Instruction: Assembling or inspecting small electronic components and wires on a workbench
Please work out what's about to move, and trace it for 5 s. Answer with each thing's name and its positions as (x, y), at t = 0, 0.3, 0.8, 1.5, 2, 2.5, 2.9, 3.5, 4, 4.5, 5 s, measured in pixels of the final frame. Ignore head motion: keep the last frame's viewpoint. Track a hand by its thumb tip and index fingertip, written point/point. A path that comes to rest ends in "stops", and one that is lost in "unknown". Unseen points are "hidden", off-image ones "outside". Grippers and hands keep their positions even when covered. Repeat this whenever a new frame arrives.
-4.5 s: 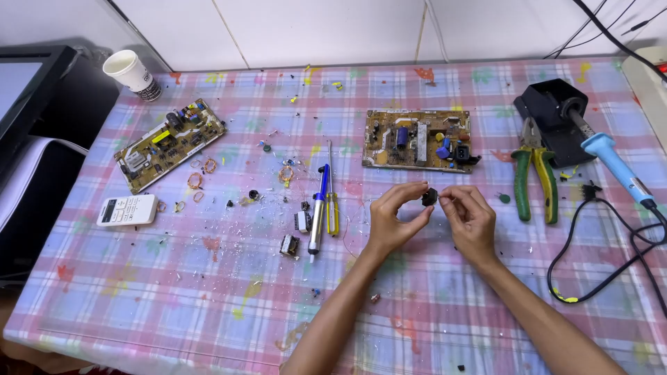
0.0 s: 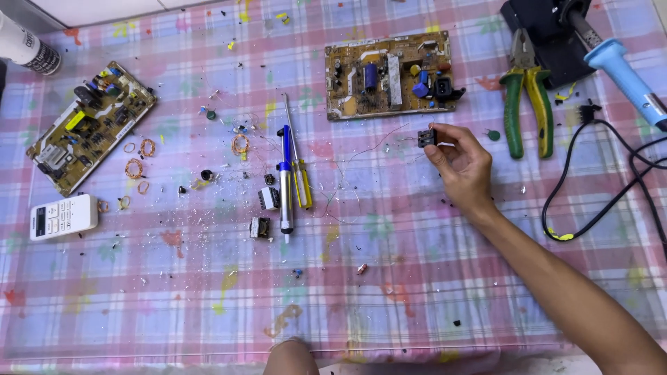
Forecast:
small black and white transformer: (426, 138) (429, 142) (423, 142) (414, 148) (453, 123) (404, 160) (395, 156) (388, 154) (396, 160) (395, 158) (391, 158)
thin copper wire: (349, 167) (337, 189) (383, 153) (357, 154) (414, 179) (400, 209) (399, 138) (408, 149) (406, 144) stops
left hand: (345, 301)/(318, 312) (426, 155)/(423, 139) (408, 173)/(392, 170) (408, 172)/(407, 168) (403, 165)/(402, 154) (407, 171)/(404, 150) (398, 165)/(390, 151) (390, 162)/(385, 142) (403, 169)/(395, 149) (400, 168)/(389, 148) (400, 168)/(386, 147)
right hand: (427, 146)/(433, 125) (426, 151)/(433, 129) (424, 149)/(428, 129) (415, 158)/(419, 141) (453, 130)/(460, 110) (415, 168)/(415, 153) (428, 150)/(423, 132) (412, 162)/(409, 157) (418, 159)/(414, 151) (418, 158)/(418, 153) (419, 158)/(420, 146)

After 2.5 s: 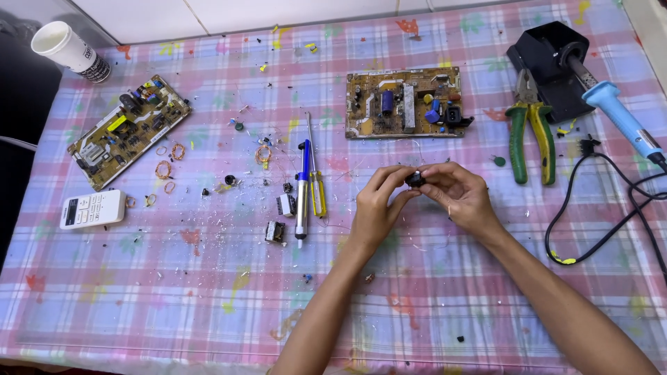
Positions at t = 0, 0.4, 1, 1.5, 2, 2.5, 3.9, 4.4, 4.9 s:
small black and white transformer: (415, 179) (407, 174) (401, 172) (408, 178) (407, 176) (403, 175) (389, 164) (390, 170) (401, 178)
thin copper wire: (409, 224) (411, 158) (419, 169) (418, 164) (420, 162) (419, 162) (406, 216) (415, 207) (399, 176)
left hand: (417, 189)/(415, 169) (410, 182)/(402, 169) (402, 179)/(398, 161) (414, 186)/(407, 168) (411, 185)/(402, 165) (411, 185)/(399, 165) (385, 169)/(396, 163) (388, 170)/(391, 160) (404, 180)/(411, 175)
right hand: (424, 187)/(425, 173) (437, 170)/(433, 154) (422, 181)/(420, 176) (428, 178)/(425, 170) (428, 178)/(429, 173) (429, 178)/(430, 167) (427, 183)/(414, 182) (432, 178)/(428, 168) (424, 181)/(422, 177)

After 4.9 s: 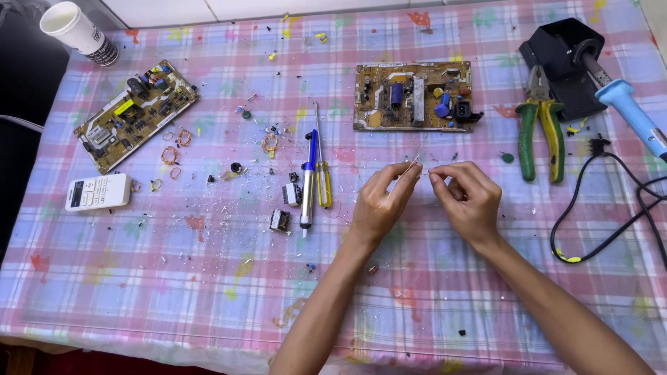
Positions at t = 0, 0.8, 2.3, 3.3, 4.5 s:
small black and white transformer: (411, 171) (406, 159) (427, 174) (410, 164) (414, 169)
thin copper wire: (409, 169) (392, 141) (441, 150) (398, 187) (421, 188)
left hand: (413, 172)/(421, 168) (401, 162)/(407, 149) (432, 181)/(420, 161) (409, 171)/(395, 147) (420, 178)/(409, 156)
right hand: (433, 174)/(432, 171) (446, 172)/(438, 160) (436, 181)/(441, 184) (416, 197)/(418, 188) (428, 178)/(427, 175)

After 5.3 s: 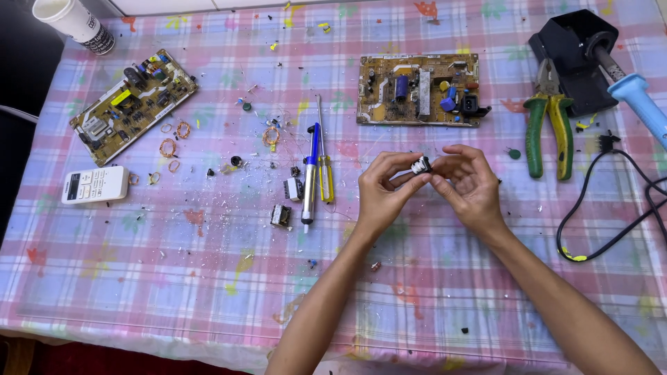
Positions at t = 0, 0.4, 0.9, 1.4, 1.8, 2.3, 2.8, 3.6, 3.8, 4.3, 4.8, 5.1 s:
small black and white transformer: (421, 166) (417, 164) (422, 174) (402, 155) (393, 150) (393, 154) (411, 168) (418, 171) (422, 174) (409, 155) (428, 171) (434, 178)
thin copper wire: (425, 187) (424, 185) (417, 187) (418, 212) (416, 206) (403, 180) (399, 193) (419, 156) (405, 176) (397, 139) (390, 151) (393, 172)
left hand: (427, 176)/(416, 153) (427, 175)/(413, 152) (420, 173)/(422, 163) (402, 156)/(408, 156) (392, 154)/(400, 152) (393, 155)/(400, 148) (410, 165)/(417, 157) (418, 169)/(421, 162) (419, 171)/(426, 166) (407, 157)/(408, 144) (428, 172)/(426, 159) (435, 180)/(433, 161)
right hand: (433, 179)/(446, 150) (433, 176)/(432, 168) (428, 182)/(430, 174) (426, 188)/(426, 187) (432, 187)/(408, 191) (441, 168)/(439, 163) (430, 176)/(435, 159) (438, 167)/(433, 163) (435, 170)/(438, 162) (452, 170)/(442, 157) (435, 174)/(434, 172) (444, 183)/(446, 181)

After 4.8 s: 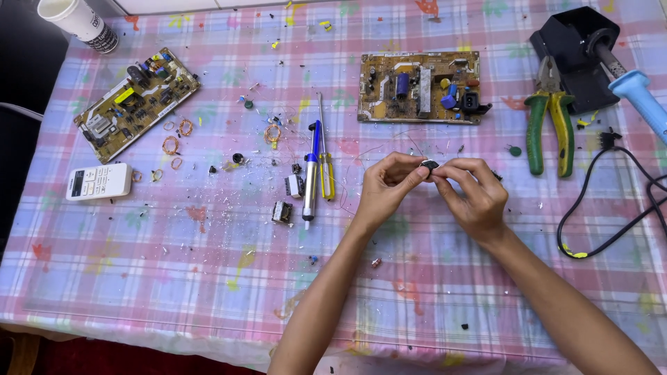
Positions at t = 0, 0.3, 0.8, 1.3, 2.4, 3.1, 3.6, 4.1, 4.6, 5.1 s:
small black and white transformer: (428, 168) (434, 175) (420, 162) (388, 144) (394, 149) (418, 165) (424, 164) (427, 166) stops
thin copper wire: (391, 148) (394, 169) (409, 176) (403, 171) (417, 170) (401, 192) (402, 158) (398, 149) stops
left hand: (429, 169)/(426, 156) (436, 177)/(433, 158) (426, 170)/(414, 143) (394, 150)/(378, 132) (403, 155)/(388, 134) (426, 171)/(423, 156) (431, 172)/(426, 154) (432, 174)/(427, 156) stops
right hand: (436, 171)/(434, 169) (444, 180)/(446, 178) (427, 178)/(431, 175) (411, 197)/(420, 198) (423, 191)/(422, 184) (434, 168)/(431, 164) (441, 167)/(439, 159) (441, 167)/(446, 155) (447, 165)/(455, 145) (441, 172)/(450, 152)

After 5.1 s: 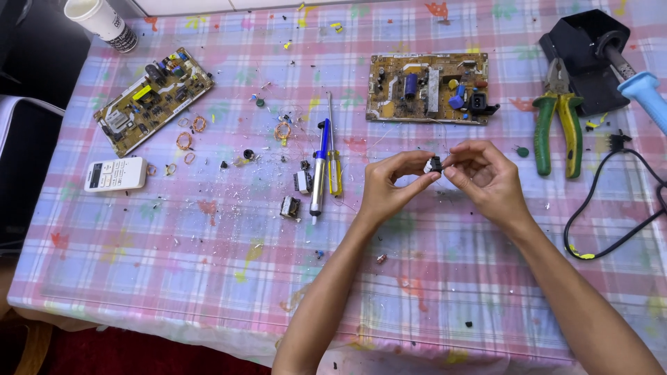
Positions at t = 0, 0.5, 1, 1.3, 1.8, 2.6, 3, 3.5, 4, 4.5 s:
small black and white transformer: (432, 165) (430, 162) (432, 165) (427, 167) (425, 155) (425, 166) (412, 156) (408, 151) (410, 158) (423, 164)
thin copper wire: (406, 148) (405, 147) (399, 145) (416, 147) (420, 212) (399, 188) (412, 201) (408, 185) (400, 182) (406, 185)
left hand: (437, 174)/(432, 152) (435, 171)/(429, 150) (436, 174)/(429, 152) (432, 168)/(432, 154) (429, 157)/(435, 158) (427, 164)/(430, 155) (411, 154)/(418, 149) (406, 151)/(411, 144) (411, 156)/(415, 146) (425, 161)/(429, 154)
right hand: (446, 169)/(455, 150) (448, 164)/(454, 150) (446, 163)/(445, 161) (443, 169)/(448, 160) (448, 174)/(447, 180) (433, 173)/(437, 164) (440, 174)/(437, 178) (454, 162)/(444, 176) (455, 154)/(465, 130) (448, 162)/(446, 160)

